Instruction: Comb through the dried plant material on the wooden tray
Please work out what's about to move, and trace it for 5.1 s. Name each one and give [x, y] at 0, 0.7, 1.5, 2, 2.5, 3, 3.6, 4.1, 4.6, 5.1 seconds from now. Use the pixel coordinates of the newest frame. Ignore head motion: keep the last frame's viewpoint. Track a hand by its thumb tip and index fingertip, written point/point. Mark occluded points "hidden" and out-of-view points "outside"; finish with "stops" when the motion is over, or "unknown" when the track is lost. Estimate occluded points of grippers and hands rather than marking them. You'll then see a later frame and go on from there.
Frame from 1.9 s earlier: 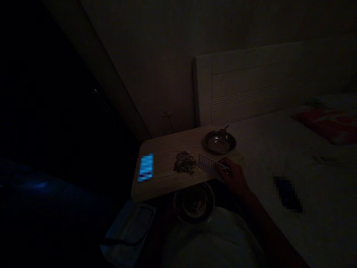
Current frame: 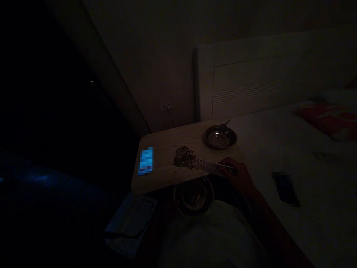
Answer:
right hand: [220, 168]/[219, 168] [225, 168]/[227, 169] [221, 168]/[222, 169] [221, 167]/[222, 169] [222, 169]/[223, 170] [220, 168]/[221, 169] [219, 166]/[220, 167] [220, 167]/[221, 169] [221, 166]/[222, 168] [219, 167]/[219, 168]

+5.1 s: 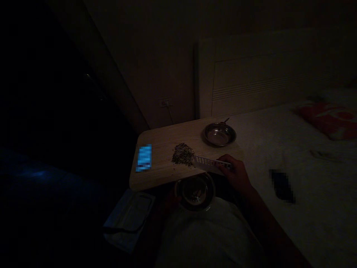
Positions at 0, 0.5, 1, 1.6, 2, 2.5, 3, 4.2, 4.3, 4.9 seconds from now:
right hand: [218, 164]/[217, 165] [216, 166]/[215, 166] [218, 166]/[218, 167] [215, 169]/[215, 169] [221, 166]/[223, 167] [221, 167]/[224, 168] [221, 167]/[224, 170] [220, 164]/[222, 168] [222, 163]/[224, 167] [223, 161]/[225, 164]

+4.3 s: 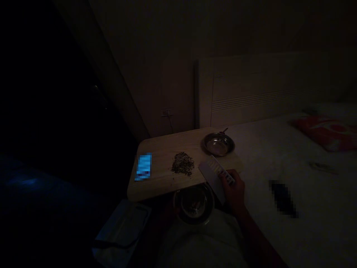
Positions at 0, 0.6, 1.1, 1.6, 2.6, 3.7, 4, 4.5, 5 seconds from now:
right hand: [221, 174]/[223, 177] [222, 171]/[224, 174] [216, 174]/[217, 176] [217, 171]/[219, 173] [215, 171]/[217, 174] [219, 168]/[220, 170] [218, 168]/[220, 170] [217, 172]/[220, 176] [216, 174]/[219, 176]

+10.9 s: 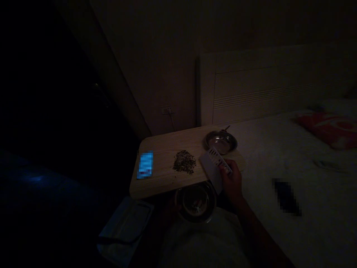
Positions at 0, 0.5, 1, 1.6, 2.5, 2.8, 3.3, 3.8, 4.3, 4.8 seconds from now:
white plastic comb scraper: [215, 166] [213, 163] [218, 158] [218, 159] [215, 162] [213, 163] [216, 163] [210, 167] [211, 163] [201, 164]
left hand: [180, 206]/[182, 190] [181, 209]/[183, 192] [181, 209]/[184, 192] [182, 208]/[184, 190] [182, 207]/[183, 192] [181, 208]/[184, 191] [185, 214]/[186, 192] stops
right hand: [222, 166]/[223, 164] [219, 164]/[221, 162] [225, 159]/[226, 159] [225, 160]/[226, 159] [221, 161]/[223, 161] [220, 161]/[223, 161] [224, 161]/[225, 162] [218, 168]/[219, 169] [217, 167]/[218, 163] [206, 169]/[205, 166]

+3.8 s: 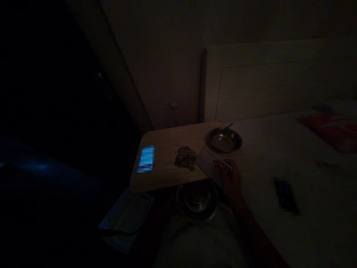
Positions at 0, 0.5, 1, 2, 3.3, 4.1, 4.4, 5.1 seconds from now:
white plastic comb scraper: [213, 164] [214, 160] [203, 160] [202, 159] [201, 161] [206, 161] [203, 162] [206, 161]
right hand: [220, 165]/[221, 165] [219, 164]/[221, 160] [208, 165]/[207, 162] [206, 166]/[206, 164] [206, 167]/[206, 165] [212, 167]/[212, 165] [208, 169]/[207, 166] [211, 165]/[212, 164]

